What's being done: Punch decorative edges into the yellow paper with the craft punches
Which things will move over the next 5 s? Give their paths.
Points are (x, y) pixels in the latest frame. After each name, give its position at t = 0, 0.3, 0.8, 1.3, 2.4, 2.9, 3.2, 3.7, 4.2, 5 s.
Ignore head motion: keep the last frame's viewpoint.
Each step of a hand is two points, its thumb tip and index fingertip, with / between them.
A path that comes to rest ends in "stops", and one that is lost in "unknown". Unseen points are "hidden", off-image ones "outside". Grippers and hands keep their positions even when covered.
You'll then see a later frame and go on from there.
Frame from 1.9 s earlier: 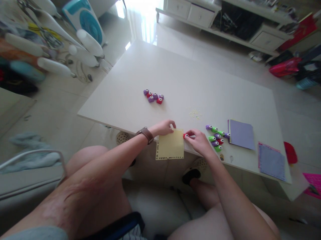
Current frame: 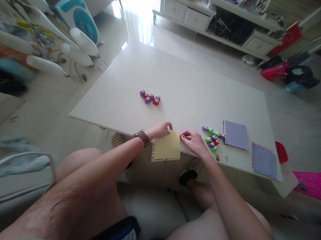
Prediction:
left hand: (169, 133)/(172, 131) (169, 133)/(172, 131) (169, 132)/(171, 131) (168, 133)/(171, 130) (168, 134)/(171, 131) (168, 134)/(170, 131) (168, 134)/(170, 131) (169, 133)/(171, 131) (170, 133)/(173, 131) (177, 144)/(177, 140)

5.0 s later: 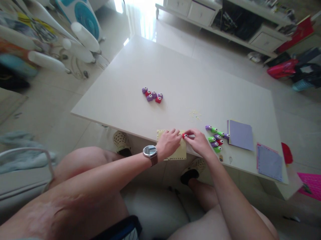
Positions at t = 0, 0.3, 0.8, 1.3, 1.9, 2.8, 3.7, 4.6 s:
red craft punch: (185, 136) (185, 136) (184, 135) (184, 135) (184, 135) (183, 134) (185, 134) (198, 125)
left hand: (180, 143)/(180, 140) (179, 144)/(179, 139) (179, 144)/(179, 139) (179, 143)/(180, 139) (180, 142)/(180, 138) (188, 136)/(182, 131) (173, 142)/(171, 137) (172, 141)/(170, 136)
right hand: (185, 136)/(184, 136) (185, 136)/(184, 136) (185, 133)/(187, 132) (184, 134)/(187, 133) (183, 134)/(187, 134) (182, 135)/(187, 134) (185, 134)/(188, 133) (197, 126)/(197, 125)

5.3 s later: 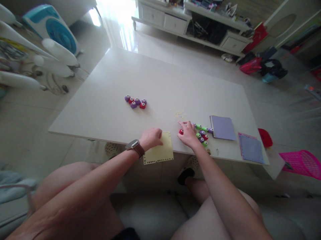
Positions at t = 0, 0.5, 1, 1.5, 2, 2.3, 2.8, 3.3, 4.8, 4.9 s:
yellow paper sheet: (159, 147) (159, 147) (159, 148) (159, 147) (151, 135) (151, 135) (151, 135) (151, 135) (153, 141) (153, 141)
red craft punch: (181, 132) (181, 131) (182, 131) (190, 130) hidden hidden hidden hidden (194, 132) (194, 132)
red craft punch: (142, 105) (142, 105) (142, 105) (142, 105) (142, 105) (145, 108) (149, 113) (170, 124) (177, 134) (178, 133)
left hand: (162, 144)/(159, 139) (162, 144)/(159, 139) (162, 144)/(159, 140) (161, 144)/(159, 139) (148, 122)/(148, 114) (145, 116)/(146, 104) (151, 113)/(150, 112) (175, 123)/(168, 122) (155, 131)/(158, 128) (157, 130)/(159, 129)
right hand: (180, 133)/(178, 124) (180, 132)/(178, 124) (181, 130)/(179, 126) (193, 132)/(188, 132) (181, 133)/(179, 132) (180, 134)/(178, 133) (181, 134)/(179, 133) (173, 129)/(172, 124) (177, 136)/(176, 136) (178, 136)/(176, 136)

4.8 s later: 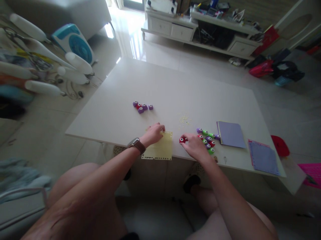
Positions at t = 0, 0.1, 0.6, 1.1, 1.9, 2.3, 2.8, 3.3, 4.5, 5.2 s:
yellow paper sheet: (158, 145) (159, 146) (161, 148) (162, 150) stops
red craft punch: (183, 140) (183, 139) (181, 140) (180, 140) (178, 141) stops
left hand: (161, 135)/(164, 133) (162, 134)/(164, 134) (166, 137)/(168, 136) (167, 138)/(169, 137) (167, 139)/(169, 137) (167, 137)/(170, 137) (166, 138)/(169, 136) (169, 138)/(169, 142) (172, 146)/(170, 144) (178, 140)/(175, 140)
right hand: (183, 142)/(181, 141) (183, 141)/(181, 141) (181, 141)/(180, 141) (180, 143)/(178, 142) (178, 143)/(176, 142) (178, 143)/(176, 143) (178, 142)/(176, 142) (178, 143)/(176, 143) (176, 140)/(177, 140) (176, 141)/(178, 140)

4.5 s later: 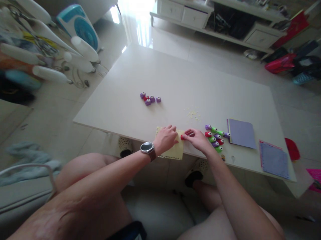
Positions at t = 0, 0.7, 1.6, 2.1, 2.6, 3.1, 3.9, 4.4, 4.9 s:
yellow paper sheet: (170, 144) (170, 144) (170, 144) (169, 143) (168, 144) (167, 144) (171, 141) (176, 143) (176, 143)
red craft punch: (183, 137) (183, 137) (184, 137) (184, 137) (189, 138) (192, 138) stops
left hand: (179, 141)/(176, 139) (186, 136)/(182, 135) (186, 137)/(183, 135) (176, 142)/(174, 138) (173, 142)/(172, 138) (174, 141)/(173, 133) (175, 136)/(174, 131) (183, 135)/(180, 132) (187, 133)/(185, 134)
right hand: (182, 136)/(184, 135) (182, 136)/(185, 135) (183, 137)/(185, 135) (182, 137)/(185, 136) (187, 137)/(189, 137) (190, 138)/(187, 136) (189, 136)/(184, 134) (187, 136)/(184, 137) (186, 135)/(185, 137)

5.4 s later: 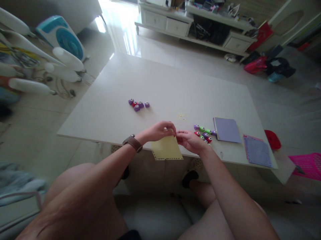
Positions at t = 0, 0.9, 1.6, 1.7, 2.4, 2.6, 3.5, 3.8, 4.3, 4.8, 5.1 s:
yellow paper sheet: (166, 145) (167, 147) (166, 148) (166, 148) (166, 143) (158, 143) (155, 138) (157, 136) (161, 136) stops
left hand: (176, 133)/(175, 135) (178, 134)/(176, 136) (176, 134)/(176, 136) (176, 134)/(175, 136) (175, 130)/(173, 132) (168, 130)/(167, 127) (165, 143)/(166, 141) (166, 142)/(168, 139) (166, 134)/(166, 127) (144, 119)/(142, 109) (141, 119)/(143, 114)
right hand: (175, 136)/(174, 136) (175, 136)/(173, 135) (174, 137)/(172, 135) (174, 137)/(172, 136) (176, 134)/(177, 136) (180, 129)/(180, 131) (178, 143)/(174, 143) (180, 141)/(179, 141) (184, 139)/(185, 137) (182, 139)/(182, 138) (182, 140)/(182, 139)

